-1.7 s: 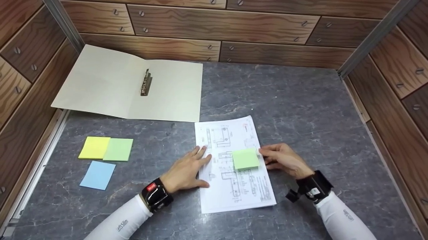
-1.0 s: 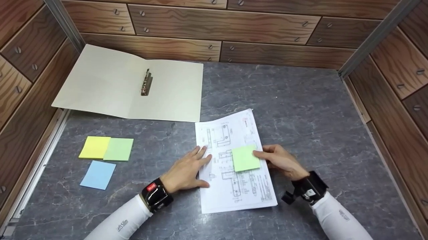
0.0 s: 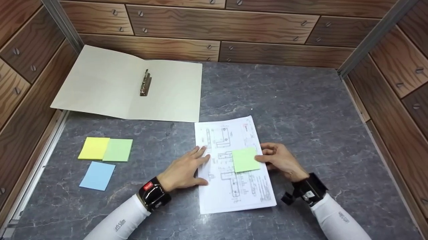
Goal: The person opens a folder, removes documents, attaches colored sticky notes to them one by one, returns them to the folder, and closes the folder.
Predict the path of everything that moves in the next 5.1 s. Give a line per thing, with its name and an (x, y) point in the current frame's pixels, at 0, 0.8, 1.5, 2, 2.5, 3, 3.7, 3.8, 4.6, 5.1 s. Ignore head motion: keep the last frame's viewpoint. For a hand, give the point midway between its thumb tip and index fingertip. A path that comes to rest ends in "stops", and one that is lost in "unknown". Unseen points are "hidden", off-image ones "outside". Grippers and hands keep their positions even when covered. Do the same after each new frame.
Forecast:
beige folder with metal clip: (136, 89) (136, 89) (137, 88) (138, 89) (145, 92) (155, 96) (172, 104) (174, 105) (186, 110) (186, 111)
stack of technical drawings with green sticky note: (233, 164) (239, 161) (249, 154) (252, 153) (257, 151) (260, 149) (265, 149) (266, 149) (272, 150) (271, 150)
left hand: (216, 170) (184, 135) (172, 118) (174, 118) (184, 122) (195, 127) (213, 135) (215, 136) (225, 144) (196, 128)
right hand: (260, 154) (266, 156) (277, 151) (281, 151) (285, 150) (288, 149) (294, 148) (295, 148) (300, 150) (300, 149)

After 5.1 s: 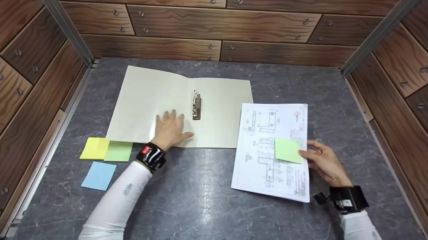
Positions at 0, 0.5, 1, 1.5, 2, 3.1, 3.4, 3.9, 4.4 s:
beige folder with metal clip: (187, 111) (187, 111) (192, 116) (195, 122) hidden (198, 134) stops
stack of technical drawings with green sticky note: (273, 150) (271, 149) (271, 146) (265, 139) (259, 136) (245, 132) (243, 132) (240, 134) (239, 135)
left hand: (197, 128) (197, 131) (203, 136) (206, 143) unknown
right hand: (302, 149) (300, 149) (300, 146) (294, 139) (287, 134) (271, 130) (270, 129) (267, 130) (266, 132)

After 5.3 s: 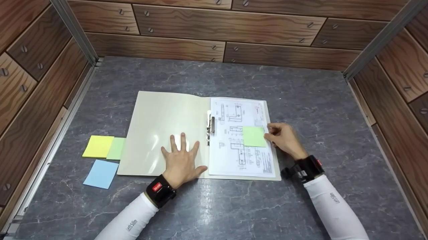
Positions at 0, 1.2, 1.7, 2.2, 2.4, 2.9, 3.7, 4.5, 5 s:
right hand: (271, 132) (223, 113) (213, 111) (213, 117) (212, 116) (212, 118) (214, 126) (213, 135) (212, 138)

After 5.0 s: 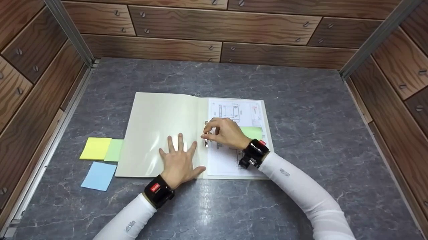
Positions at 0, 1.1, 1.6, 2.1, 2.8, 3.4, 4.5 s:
right hand: (210, 138) (211, 142) (212, 146) (212, 148) stops

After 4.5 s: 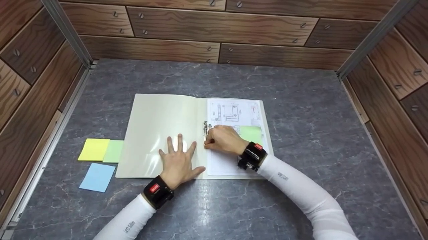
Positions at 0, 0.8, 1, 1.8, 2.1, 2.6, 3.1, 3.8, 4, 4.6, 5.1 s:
beige folder with metal clip: (199, 137) (199, 137) (199, 137) (199, 137) (199, 137) (198, 136) (198, 136) (198, 135) (198, 135) (197, 133) (190, 131)
stack of technical drawings with green sticky note: (237, 137) (237, 137) (237, 137) (237, 137) (237, 137) (237, 137) (237, 137) (237, 137) (237, 137) (236, 138) (228, 135)
left hand: (207, 157) (189, 151) (173, 148) (129, 147) (131, 150) (132, 150) (133, 150) (134, 149) (133, 147) (134, 140) (138, 130)
right hand: (212, 150) (232, 141) (245, 137) (265, 141) (264, 139) (259, 136) (255, 139) (255, 139) (256, 139) (261, 141) (253, 139)

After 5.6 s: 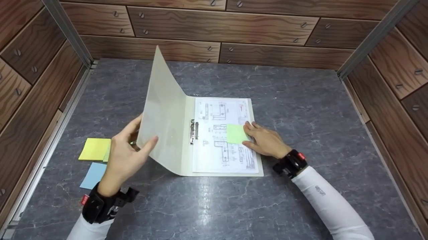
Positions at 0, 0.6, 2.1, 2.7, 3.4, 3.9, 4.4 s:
beige folder with metal clip: (192, 130) (209, 132) (223, 132) (223, 133) stops
left hand: (161, 129) (197, 138) (218, 162) (221, 164) (214, 138) (209, 127) (209, 131)
right hand: (249, 137) (247, 137) (268, 129) (259, 138) unknown

